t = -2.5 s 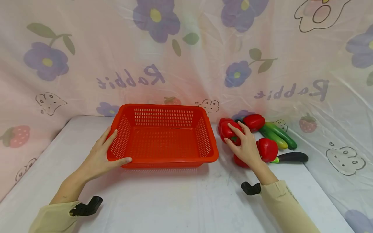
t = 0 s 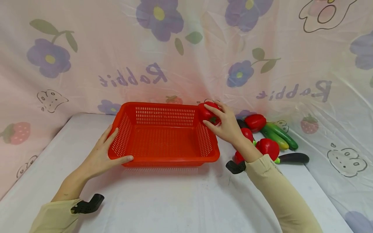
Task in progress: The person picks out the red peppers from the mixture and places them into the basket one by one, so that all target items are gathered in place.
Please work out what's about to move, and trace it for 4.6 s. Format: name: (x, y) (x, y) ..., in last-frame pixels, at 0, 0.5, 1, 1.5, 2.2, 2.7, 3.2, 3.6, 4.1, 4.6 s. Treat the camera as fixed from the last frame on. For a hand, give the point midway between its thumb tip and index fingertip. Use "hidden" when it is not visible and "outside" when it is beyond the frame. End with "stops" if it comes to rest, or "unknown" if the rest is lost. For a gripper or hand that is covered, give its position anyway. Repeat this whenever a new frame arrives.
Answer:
red bell pepper: (210, 113) (199, 111) (192, 112) (189, 112) (183, 117) (181, 122) (181, 127) (181, 129) (182, 131) (182, 132)
right hand: (206, 114) (197, 114) (188, 114) (185, 114) (181, 116) (180, 122) (178, 127) (179, 129) (180, 130) (182, 128)

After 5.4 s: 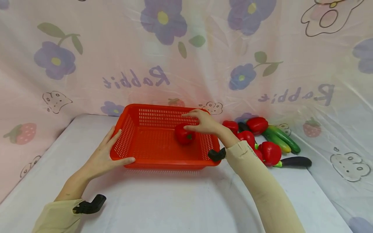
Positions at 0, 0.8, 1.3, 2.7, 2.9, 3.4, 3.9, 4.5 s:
right hand: (185, 123) (194, 120) (202, 120) (222, 121) (224, 122) (226, 123) stops

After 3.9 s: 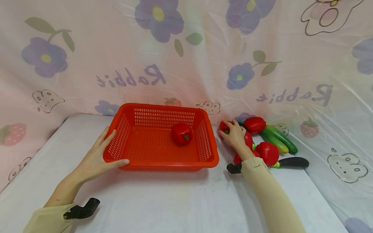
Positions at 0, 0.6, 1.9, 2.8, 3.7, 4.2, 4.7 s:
red bell pepper: (226, 128) (226, 128) (226, 123) (225, 117) (219, 117) (215, 117) (209, 120)
right hand: (224, 126) (223, 126) (224, 122) (223, 117) (218, 117) (215, 119) (211, 122)

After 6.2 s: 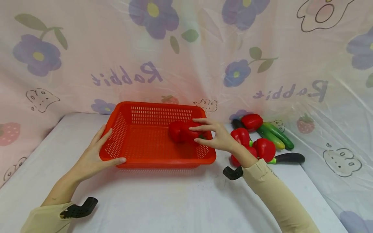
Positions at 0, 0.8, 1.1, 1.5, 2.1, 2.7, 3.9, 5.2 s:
red bell pepper: (191, 133) (188, 141) (188, 142) (184, 148) stops
right hand: (195, 135) (191, 143) (191, 144) (192, 143) (196, 140) (204, 137) (220, 137) (229, 140)

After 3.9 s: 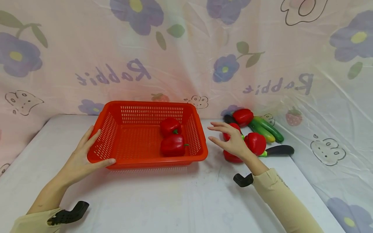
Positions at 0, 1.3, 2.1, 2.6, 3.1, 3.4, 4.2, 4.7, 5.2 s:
right hand: (211, 134) (221, 136) (227, 140) (230, 143) (232, 148) (234, 149) (237, 153) stops

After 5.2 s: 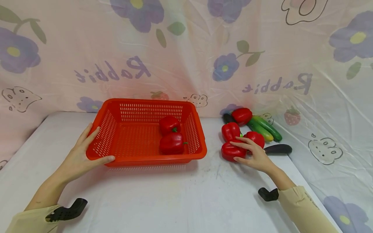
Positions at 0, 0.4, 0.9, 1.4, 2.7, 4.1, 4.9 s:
red bell pepper: (234, 151) (230, 148) (224, 145) (221, 141) (225, 127) (216, 117) (204, 117)
right hand: (236, 152) (232, 148) (226, 145) (222, 141) (227, 127) (218, 117) (206, 118)

